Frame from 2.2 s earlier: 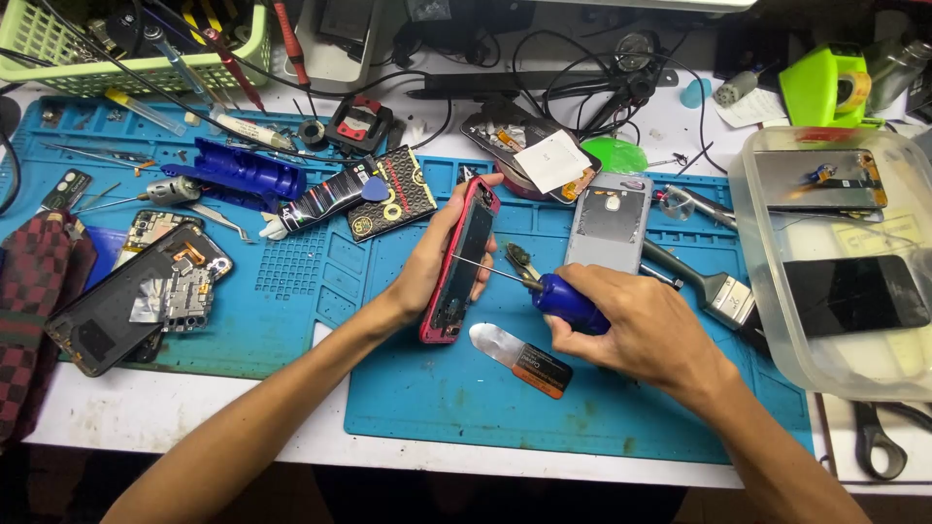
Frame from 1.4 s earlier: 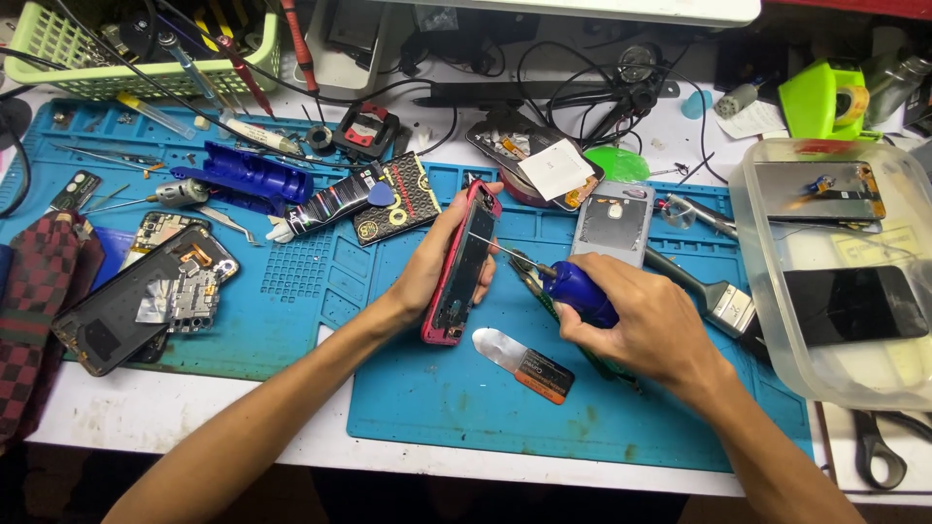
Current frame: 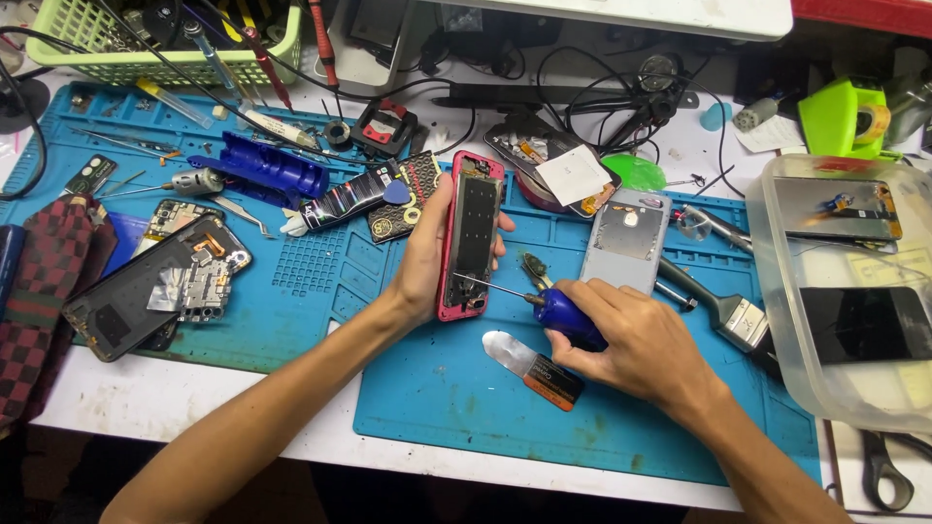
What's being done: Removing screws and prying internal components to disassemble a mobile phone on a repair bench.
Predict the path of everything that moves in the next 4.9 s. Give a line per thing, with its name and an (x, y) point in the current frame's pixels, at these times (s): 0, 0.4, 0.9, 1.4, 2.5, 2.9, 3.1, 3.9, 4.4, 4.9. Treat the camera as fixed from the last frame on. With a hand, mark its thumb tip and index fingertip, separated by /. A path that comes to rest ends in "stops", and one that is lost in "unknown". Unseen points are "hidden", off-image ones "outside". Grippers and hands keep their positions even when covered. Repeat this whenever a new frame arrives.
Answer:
blue electric rotary tool with metal rod: (566, 317) (569, 317) (568, 322) (576, 314) (578, 313) (569, 326) (567, 330) (556, 327) stops
left hand: (445, 182)/(507, 202) (448, 189)/(501, 223) (451, 192)/(503, 226) (458, 208)/(504, 209) (457, 215)/(491, 193) (459, 199)/(508, 224) (457, 199)/(502, 221) (452, 182)/(525, 221) (450, 183)/(527, 228) (424, 172)/(511, 203)
right hand: (545, 334)/(553, 290) (550, 334)/(557, 292) (549, 339)/(556, 297) (552, 331)/(564, 289) (554, 328)/(569, 288) (547, 344)/(557, 300) (550, 348)/(555, 307) (547, 344)/(547, 305) stops

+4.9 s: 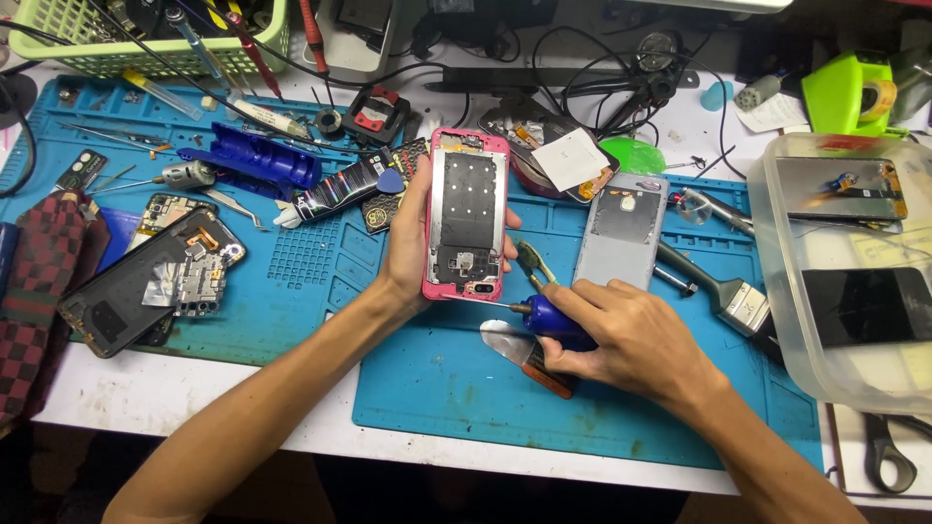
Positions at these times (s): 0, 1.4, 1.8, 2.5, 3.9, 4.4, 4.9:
pink phone frame: (466, 215) (443, 196) (452, 204) (409, 166) (421, 173) stops
blue electric rotary tool with metal rod: (555, 320) (568, 313) (570, 307) (586, 286) (576, 300) stops
left hand: (415, 159)/(506, 190) (390, 147)/(481, 166) (425, 154)/(497, 185) (415, 143)/(447, 110) (442, 160)/(461, 137) (444, 161)/(463, 138) (447, 161)/(461, 148)
right hand: (542, 339)/(542, 299) (549, 334)/(555, 291) (555, 331)/(560, 280) (561, 300)/(577, 255) (551, 323)/(563, 275) stops

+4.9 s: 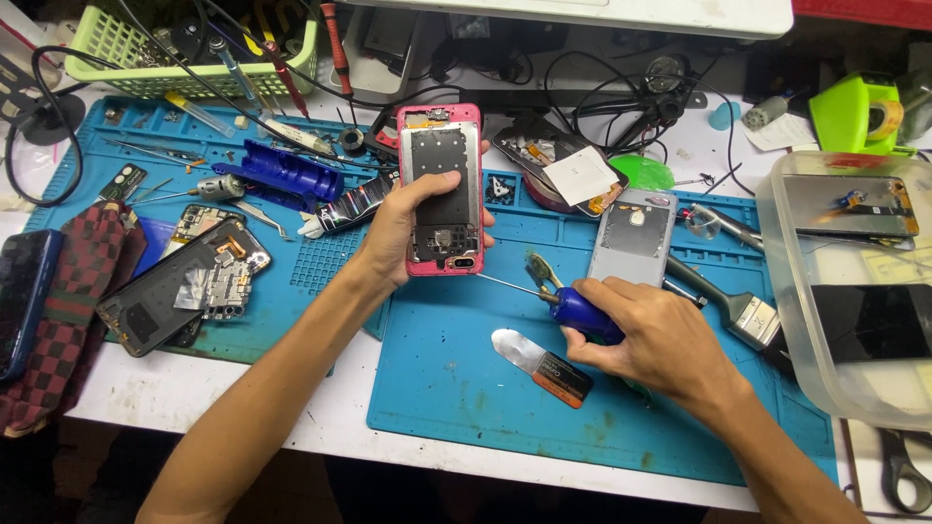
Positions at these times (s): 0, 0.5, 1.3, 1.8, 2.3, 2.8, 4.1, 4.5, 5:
pink phone frame: (441, 189) (445, 194) (448, 194) (452, 197) (453, 202) (463, 211) (480, 224) stops
blue electric rotary tool with metal rod: (584, 314) (583, 318) (586, 320) (583, 321) (590, 307) (609, 288) (592, 294) stops
left hand: (463, 176)/(476, 165) (472, 171)/(477, 170) (479, 182)/(464, 176) (477, 184)/(465, 178) (474, 192)/(484, 189) (488, 200)/(494, 189) (500, 219)/(498, 185) (502, 218)/(498, 187) (506, 221)/(505, 191)
right hand: (560, 337)/(572, 293) (558, 338)/(570, 296) (560, 342)/(571, 299) (559, 342)/(570, 301) (567, 326)/(576, 280) (584, 301)/(601, 263) (566, 303)/(584, 279) stops

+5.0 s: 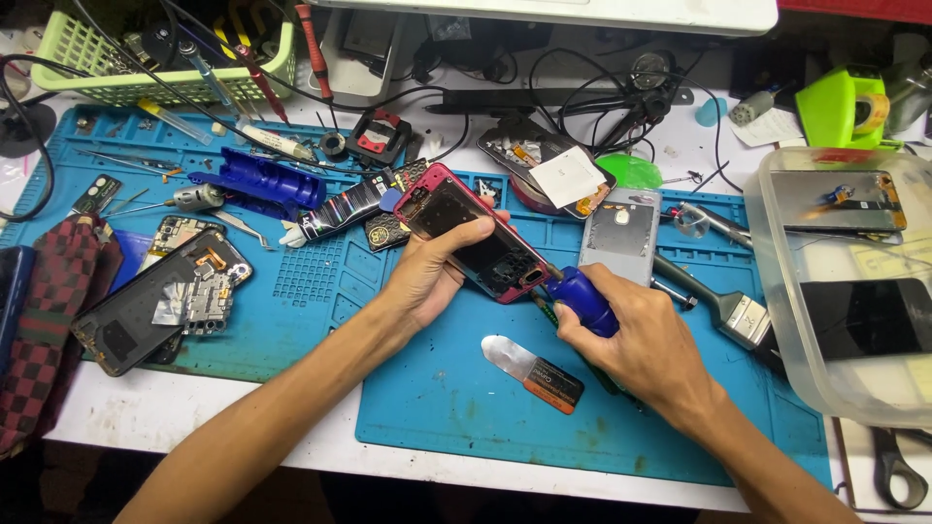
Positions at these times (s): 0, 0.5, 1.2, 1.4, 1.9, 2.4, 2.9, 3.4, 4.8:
pink phone frame: (470, 233) (468, 226) (473, 239) (471, 239) (470, 237) (471, 236) (468, 230) (473, 217) (443, 190)
left hand: (490, 226)/(489, 194) (483, 210)/(483, 183) (497, 226)/(493, 194) (499, 228)/(493, 195) (496, 225)/(492, 194) (495, 226)/(493, 195) (481, 208)/(483, 182) (509, 240)/(496, 196) (475, 207)/(466, 167)
right hand: (551, 311)/(572, 284) (561, 302)/(578, 278) (559, 311)/(570, 297) (556, 314)/(560, 315) (554, 317)/(552, 323) (554, 318)/(554, 320) (560, 313)/(563, 319) (550, 315)/(560, 320) (559, 309)/(570, 314)

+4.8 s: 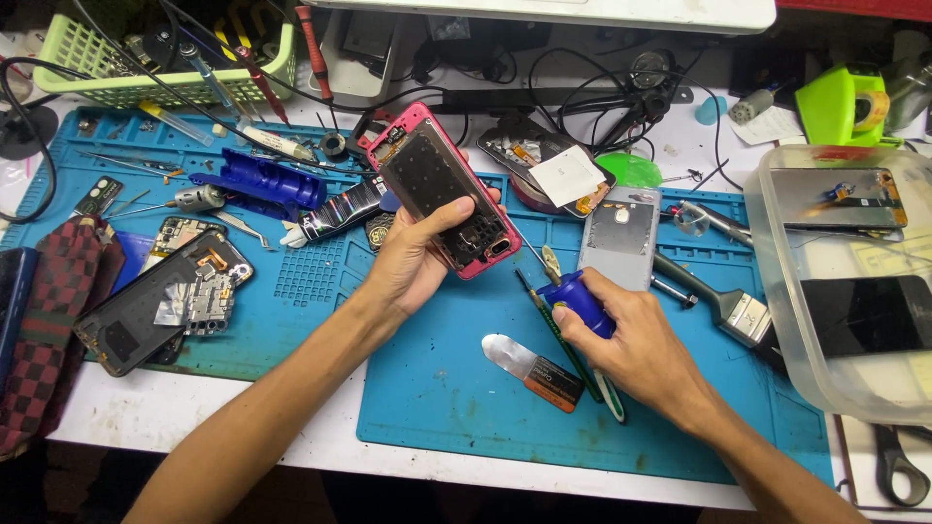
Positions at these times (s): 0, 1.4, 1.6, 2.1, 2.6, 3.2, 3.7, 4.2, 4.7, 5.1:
pink phone frame: (443, 191) (444, 207) (447, 207) (475, 212) (518, 214) (466, 241) (462, 252) (468, 258) stops
blue electric rotary tool with metal rod: (578, 306) (578, 304) (580, 302) (577, 329) (610, 295) (605, 284) (599, 290) stops
left hand: (475, 207)/(466, 167) (485, 216)/(474, 167) (484, 218)/(473, 172) (473, 190)/(479, 165) (424, 163)/(503, 187) (476, 243)/(497, 194) (467, 281)/(501, 190) (470, 289)/(518, 202) stops
right hand: (559, 309)/(570, 313) (562, 311)/(561, 309) (563, 308)/(562, 309) (565, 331)/(542, 306) (602, 289)/(575, 272) (588, 291)/(577, 275) (573, 301)/(583, 280) (572, 297)/(585, 279) (570, 298)/(580, 281) (567, 301)/(578, 284)

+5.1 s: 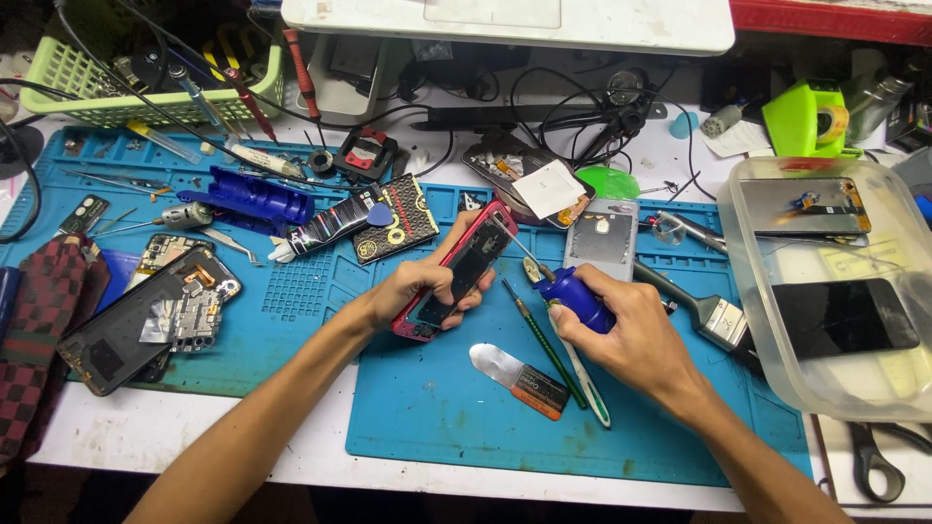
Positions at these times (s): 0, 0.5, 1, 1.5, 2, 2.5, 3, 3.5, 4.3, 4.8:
blue electric rotary tool with metal rod: (578, 300) (572, 307) (571, 308) (570, 309) (573, 307) (565, 314) (564, 317) (567, 316) (560, 323) (557, 329)
right hand: (551, 310)/(561, 293) (548, 317)/(556, 302) (547, 319)/(553, 305) (546, 318)/(554, 303) (548, 317)/(555, 303) (540, 325)/(548, 306) (537, 331)/(548, 312) (539, 325)/(549, 309) (536, 338)/(543, 320) (534, 339)/(537, 321)

